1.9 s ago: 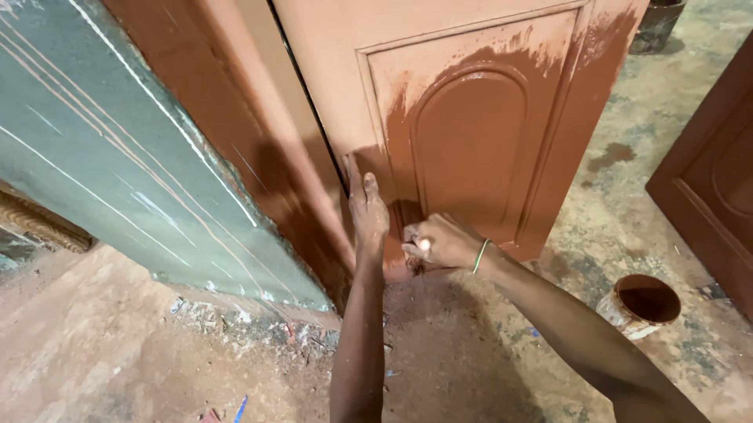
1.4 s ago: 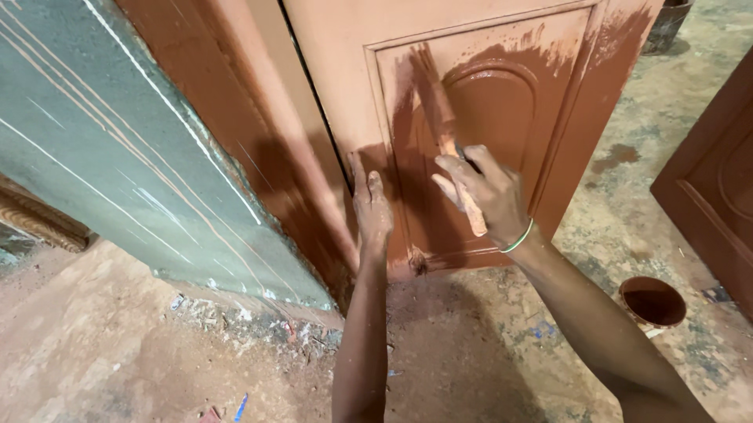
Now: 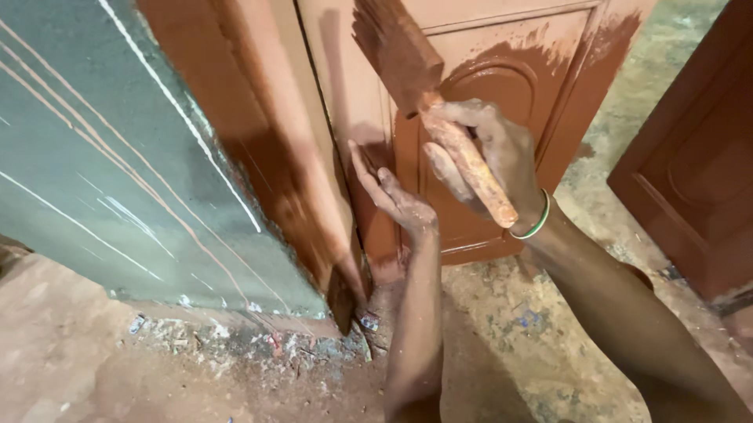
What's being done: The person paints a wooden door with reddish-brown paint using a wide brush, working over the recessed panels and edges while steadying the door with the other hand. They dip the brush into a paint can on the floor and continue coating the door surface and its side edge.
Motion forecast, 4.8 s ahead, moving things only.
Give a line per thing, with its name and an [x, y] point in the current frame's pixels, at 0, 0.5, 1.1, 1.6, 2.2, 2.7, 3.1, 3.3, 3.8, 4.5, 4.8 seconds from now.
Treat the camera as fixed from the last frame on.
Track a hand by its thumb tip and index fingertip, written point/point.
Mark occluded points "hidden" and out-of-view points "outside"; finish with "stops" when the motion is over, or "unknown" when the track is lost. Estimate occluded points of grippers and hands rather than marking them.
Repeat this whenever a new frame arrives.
wide paintbrush with wooden handle: [433, 112] [382, 127] [384, 179] [365, 191] [365, 156] [376, 139] [367, 208] [366, 185] [365, 178] [371, 156] [385, 203]
left hand: [379, 171]/[354, 147] [309, 192]/[273, 163] [320, 195]/[288, 168] [321, 192]/[288, 164] [318, 190]/[284, 162] [316, 190]/[286, 163] [319, 189]/[287, 160] [317, 188]/[286, 158] [315, 187]/[286, 155] [312, 188]/[284, 156] [318, 180]/[286, 153]
right hand: [435, 145]/[447, 114] [382, 159]/[389, 134] [380, 185]/[380, 181] [364, 204]/[362, 192] [366, 178]/[366, 168] [380, 165]/[378, 151] [363, 215]/[361, 206] [364, 197]/[357, 183] [368, 195]/[367, 186] [372, 170]/[373, 157] [376, 209]/[375, 203]

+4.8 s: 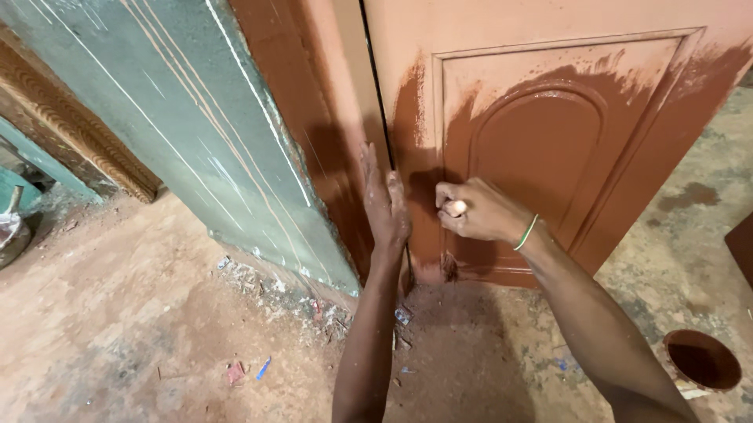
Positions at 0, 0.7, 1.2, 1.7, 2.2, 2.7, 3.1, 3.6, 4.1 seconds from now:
wide paintbrush with wooden handle: [452, 206] [465, 215] [472, 142] [473, 154] [469, 196] [467, 177] [481, 131] [464, 192] [458, 206]
left hand: [393, 172]/[371, 144] [415, 172]/[393, 140] [414, 171]/[393, 142] [411, 175]/[391, 145] [411, 167]/[387, 142] stops
right hand: [441, 209]/[442, 203] [452, 221]/[454, 211] [468, 163]/[473, 153] [466, 172]/[464, 149] [455, 199]/[454, 192] [463, 192]/[465, 178] [471, 160]/[475, 138] [453, 201]/[454, 190] [449, 213]/[451, 199]

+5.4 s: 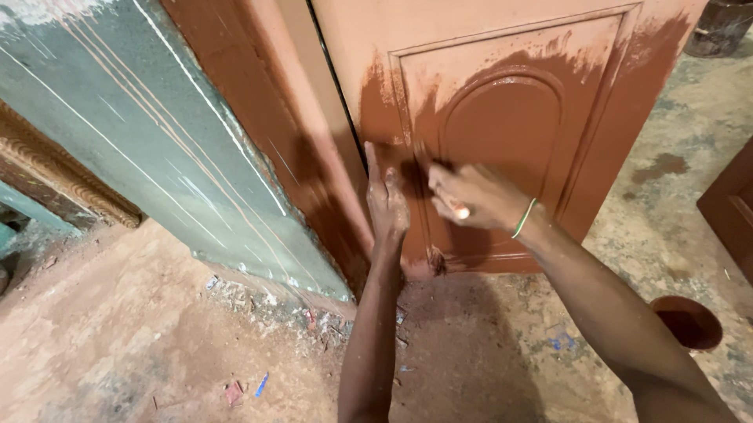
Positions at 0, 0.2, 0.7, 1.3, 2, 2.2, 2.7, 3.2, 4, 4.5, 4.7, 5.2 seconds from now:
wide paintbrush with wooden handle: [441, 192] [447, 180] [437, 176] [556, 92] [449, 128] [450, 142] [454, 137] [443, 193] [434, 180] [445, 197] [440, 177] [449, 193]
right hand: [438, 197]/[443, 189] [438, 186]/[438, 180] [428, 190]/[439, 182] [527, 97]/[534, 82] [439, 152]/[433, 139] [439, 167]/[434, 161] [445, 156]/[443, 144] [429, 200]/[430, 200] [423, 186]/[418, 180] [432, 209]/[431, 206] [430, 186]/[425, 181] [433, 201]/[433, 200]

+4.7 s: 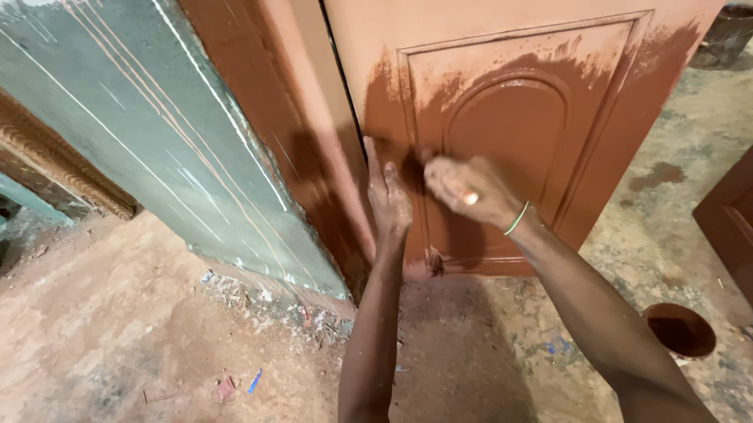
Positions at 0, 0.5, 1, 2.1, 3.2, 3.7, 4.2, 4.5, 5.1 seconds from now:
wide paintbrush with wooden handle: [442, 177] [450, 194] [437, 153] [492, 121] [449, 166] [462, 119] [452, 178] [454, 151] [448, 135]
right hand: [432, 187]/[427, 181] [435, 201]/[434, 201] [430, 172]/[427, 162] [475, 133]/[475, 123] [442, 157]/[448, 164] [442, 147]/[446, 135] [438, 183]/[435, 183] [442, 166]/[441, 166] [439, 168]/[434, 152]

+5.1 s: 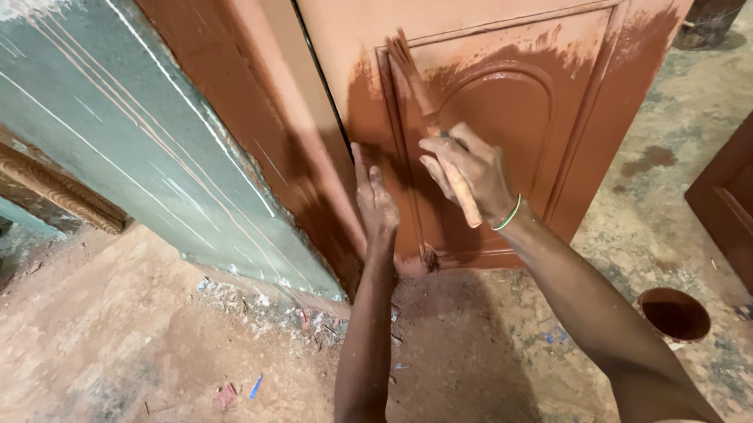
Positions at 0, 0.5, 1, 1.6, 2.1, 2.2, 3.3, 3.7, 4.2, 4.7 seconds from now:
wide paintbrush with wooden handle: [433, 132] [414, 228] [392, 211] [394, 169] [393, 219] [395, 190] [409, 178] [441, 209] [502, 169] [480, 131]
partly painted wooden panel door: [493, 115] [493, 115] [493, 115] [493, 115] [493, 115] [493, 115] [493, 115] [493, 115] [500, 116] [451, 112]
left hand: [373, 166]/[353, 145] [341, 169]/[319, 144] [327, 180]/[305, 154] [327, 182]/[305, 157] [327, 183]/[302, 158] [328, 183]/[303, 158] [335, 182]/[312, 151] [358, 182]/[334, 151] [425, 185]/[402, 152] [407, 178]/[382, 142]
right hand: [425, 165]/[419, 150] [409, 224]/[394, 220] [409, 217]/[381, 210] [395, 198]/[382, 179] [390, 227]/[388, 221] [387, 203]/[382, 190] [405, 206]/[403, 185] [450, 225]/[437, 212] [498, 186]/[491, 173] [475, 147]/[470, 132]

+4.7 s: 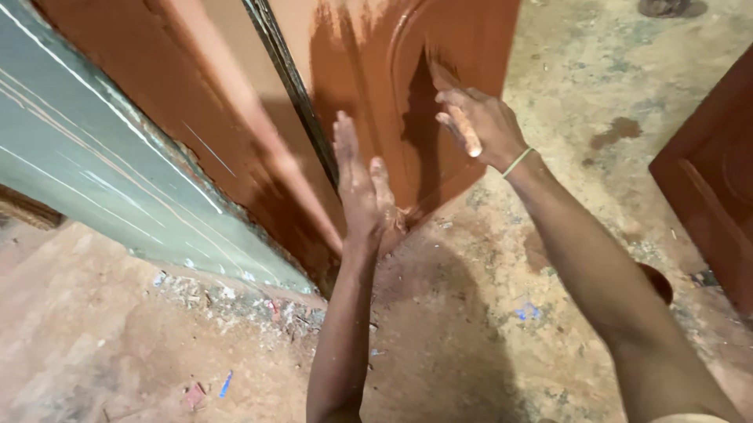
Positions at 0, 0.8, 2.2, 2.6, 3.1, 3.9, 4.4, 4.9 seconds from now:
wide paintbrush with wooden handle: [453, 103] [700, 310] [400, 203] [388, 222] [396, 174] [317, 144] [314, 185] [330, 242]
partly painted wooden panel door: [421, 82] [340, 77] stops
white can of reddish-brown paint: [654, 284] [654, 284] [409, 203] [394, 222] [411, 223] stops
left hand: [375, 159]/[346, 118] [584, 328]/[569, 307] [397, 217]/[399, 220] [381, 241]/[377, 250] [362, 246]/[360, 245] [242, 252]/[233, 234] [227, 253]/[223, 234] [209, 273]/[193, 249]
right hand: [448, 121]/[443, 104] [699, 309]/[692, 307] [400, 211]/[399, 214] [387, 229]/[389, 228] [393, 173]/[392, 176] [338, 163]/[328, 156] [349, 195]/[325, 201] [363, 246]/[335, 255]

